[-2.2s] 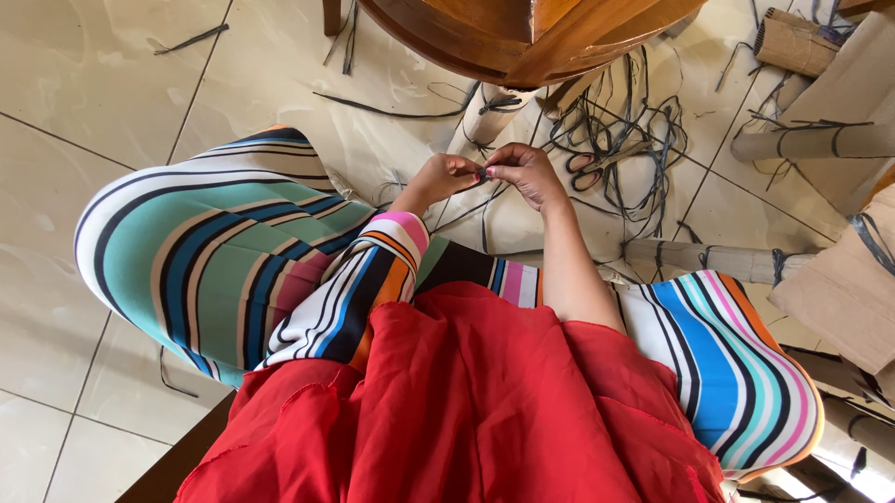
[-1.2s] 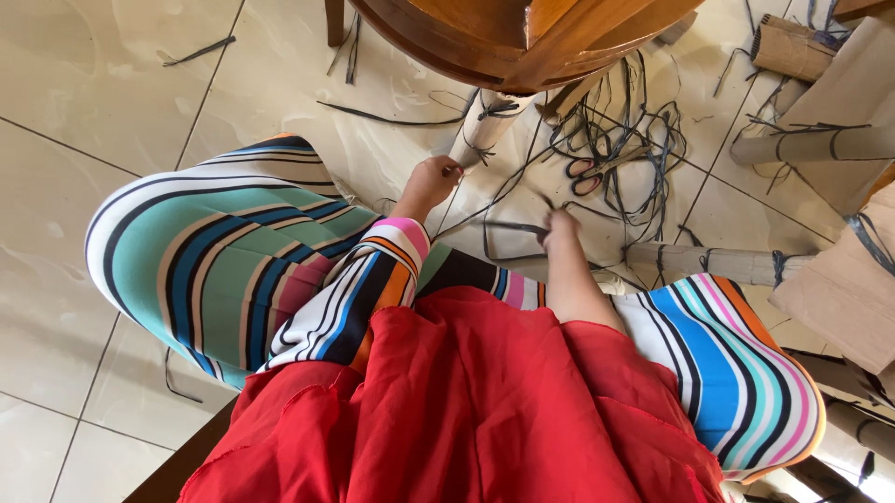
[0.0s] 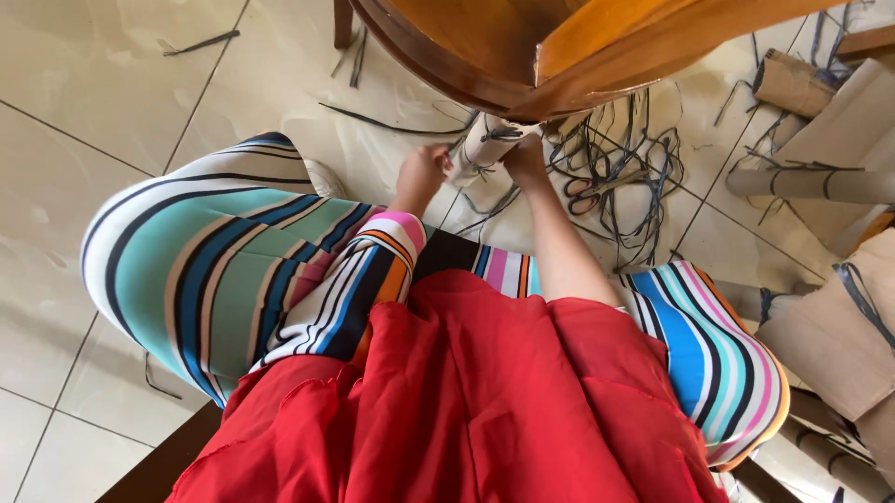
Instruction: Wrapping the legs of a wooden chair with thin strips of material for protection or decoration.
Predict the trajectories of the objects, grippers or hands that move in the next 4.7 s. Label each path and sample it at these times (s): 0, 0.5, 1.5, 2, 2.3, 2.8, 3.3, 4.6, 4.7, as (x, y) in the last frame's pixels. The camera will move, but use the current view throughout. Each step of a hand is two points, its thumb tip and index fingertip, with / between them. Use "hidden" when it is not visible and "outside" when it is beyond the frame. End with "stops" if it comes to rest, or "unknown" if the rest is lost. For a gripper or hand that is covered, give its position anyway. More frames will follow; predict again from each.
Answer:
thin black tying strip: (492, 204) (492, 169) (471, 192) (469, 182) (468, 188) (474, 176) (472, 186) (482, 160) (483, 160)
left hand: (443, 162)/(450, 158) (446, 191)/(432, 188) (462, 171)/(460, 166) (458, 159)/(445, 151) (455, 174)/(462, 166) (461, 181)/(462, 173) (461, 191)/(457, 191) (387, 136)/(402, 146) (424, 134)/(422, 141)
right hand: (508, 142)/(499, 147) (491, 173)/(487, 171) (475, 187)/(482, 186) (469, 182)/(473, 186) (470, 199)/(476, 200) (473, 185)/(472, 173) (476, 178)/(478, 183) (533, 172)/(525, 174) (531, 163)/(524, 162)

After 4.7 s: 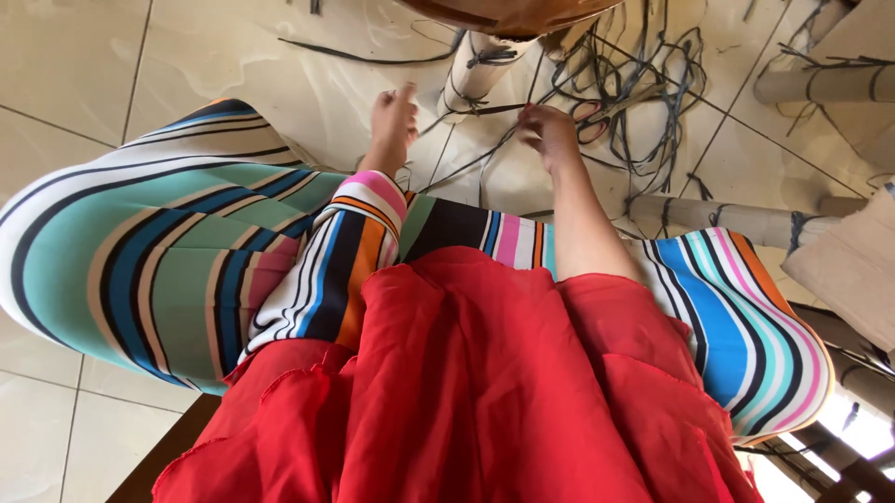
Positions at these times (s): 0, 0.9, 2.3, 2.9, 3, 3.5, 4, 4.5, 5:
thin black tying strip: (478, 112) (466, 115) (470, 114) (475, 108) (476, 109) (465, 111) (464, 124) (463, 119) (460, 116)
left hand: (410, 87)/(410, 95) (452, 113)/(453, 113) (456, 114)/(452, 121) (453, 110)/(452, 117) (452, 111)/(451, 117) (455, 113)/(457, 121) (457, 109)/(449, 107) (454, 115)/(446, 111) (456, 118)/(451, 107)
right hand: (531, 111)/(523, 110) (472, 128)/(466, 135) (482, 121)/(483, 132) (502, 110)/(496, 124) (493, 115)/(490, 120) (483, 105)/(473, 116) (460, 124)/(461, 119) (454, 127)/(468, 128) (464, 113)/(466, 116)

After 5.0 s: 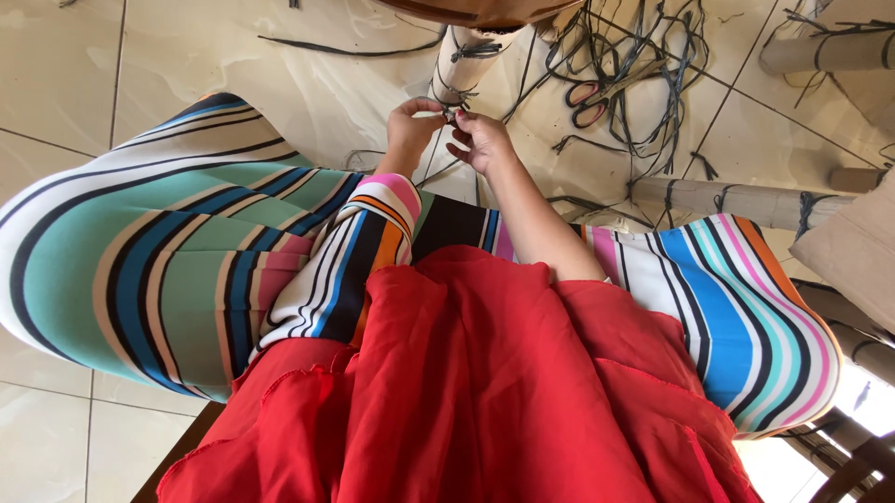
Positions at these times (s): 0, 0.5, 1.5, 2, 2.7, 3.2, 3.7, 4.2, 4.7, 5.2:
left hand: (445, 118)/(440, 106) (435, 116)/(440, 112) (429, 101)/(433, 119) (408, 101)/(420, 110) (415, 104)/(424, 111) (416, 90)/(420, 106) (416, 109)/(418, 114) (434, 128)/(425, 127) (426, 131)/(426, 126) (419, 131)/(418, 117)
right hand: (454, 112)/(457, 114) (456, 118)/(455, 122) (495, 109)/(498, 126) (511, 101)/(515, 109) (519, 94)/(526, 104) (528, 159)/(519, 165) (525, 140)/(530, 127) (494, 155)/(497, 136) (492, 167)/(493, 155) (495, 173)/(494, 166)

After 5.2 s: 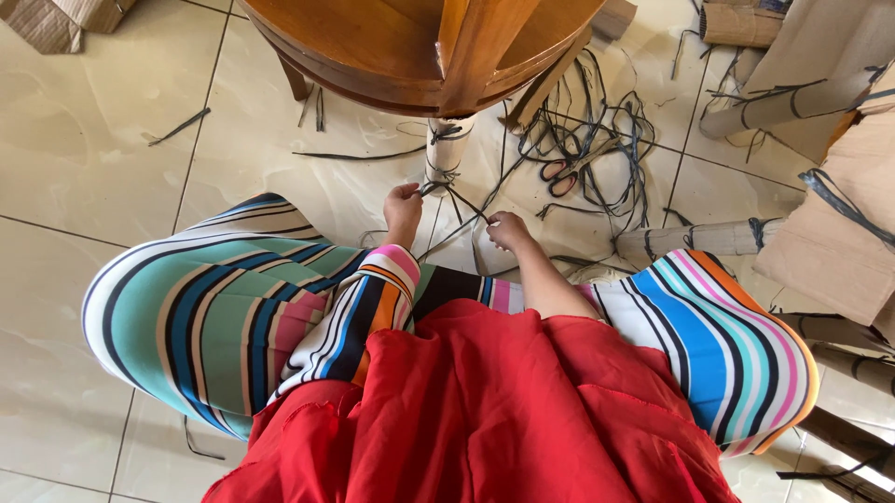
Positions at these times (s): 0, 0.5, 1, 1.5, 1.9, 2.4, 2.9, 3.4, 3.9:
wooden chair with round seat: (436, 49) (436, 49) (436, 49) outside outside outside outside outside outside
left hand: (418, 198)/(417, 187) (419, 200)/(419, 187) (419, 191)/(418, 181) (303, 42)/(324, 41) outside/(310, 3) (318, 24)/(368, 45) (379, 65)/(403, 65) (400, 95)/(416, 84) (402, 102)/(419, 88)
right hand: (490, 230)/(489, 224) (490, 230)/(488, 224) (453, 208)/(453, 204) (441, 88)/(409, 81) (472, 100)/(434, 85) (536, 85)/(485, 65) (592, 83)/(540, 66) (608, 79)/(554, 63) (609, 85)/(555, 69)

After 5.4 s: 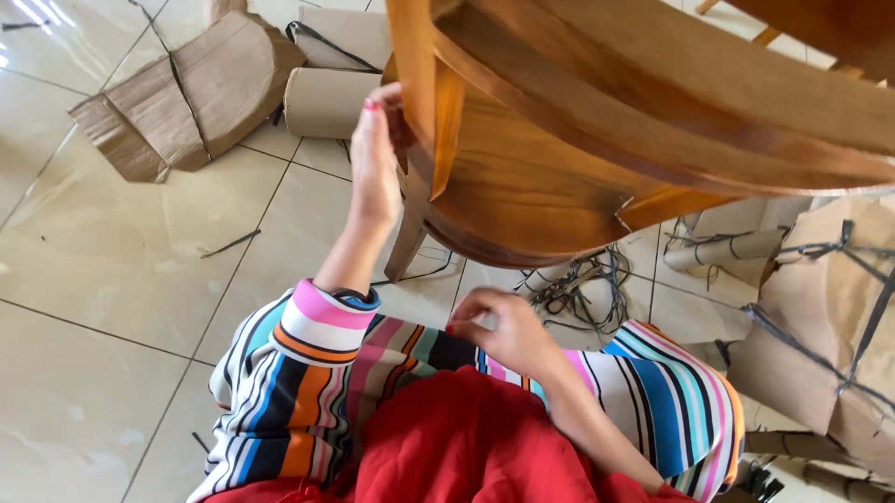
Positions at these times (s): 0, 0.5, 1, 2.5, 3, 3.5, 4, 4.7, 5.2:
wooden chair with round seat: (538, 140) (540, 145) (553, 162) (487, 139) (475, 134) (466, 146) (467, 155) (457, 163) (465, 167)
left hand: (372, 109)/(413, 87) (418, 134)/(445, 121) (400, 135)/(442, 107) (560, 229)/(507, 203) (567, 243)/(513, 213) (560, 235)/(514, 211) (564, 227)/(517, 222) (584, 227)/(534, 220) (585, 238)/(547, 218)

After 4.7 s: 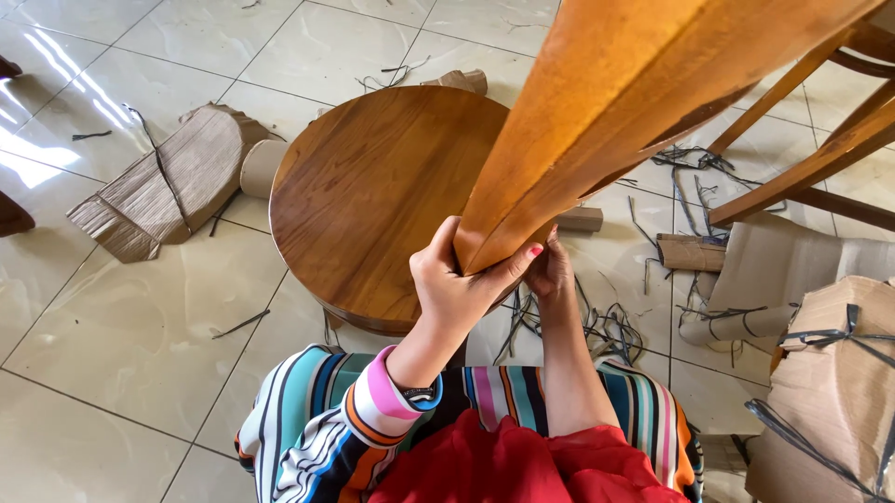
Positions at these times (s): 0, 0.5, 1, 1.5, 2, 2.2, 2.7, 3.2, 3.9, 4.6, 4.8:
wooden chair with round seat: (434, 196) (441, 198) (440, 196) (446, 194) (452, 188) (445, 180) (443, 216) (433, 210) (416, 215) (412, 203) (409, 202)
left hand: (533, 248)/(484, 247) (542, 256)/(502, 242) (546, 255)/(506, 238) (534, 281)/(507, 246) (353, 207)/(323, 188) (319, 193)/(295, 203) (298, 191)/(303, 200) (305, 216)/(304, 223) (286, 232)/(285, 237) (282, 233)/(283, 233) (279, 231)/(280, 230)
right hand: (556, 227)/(532, 225) (548, 234)/(529, 233) (545, 233)/(525, 227) (546, 265)/(525, 257) (489, 309)/(533, 279) (494, 294)/(540, 264) (570, 267)/(524, 268) (562, 256)/(528, 259) (544, 242)/(515, 244) (544, 226)/(513, 228) (542, 228)/(512, 231)

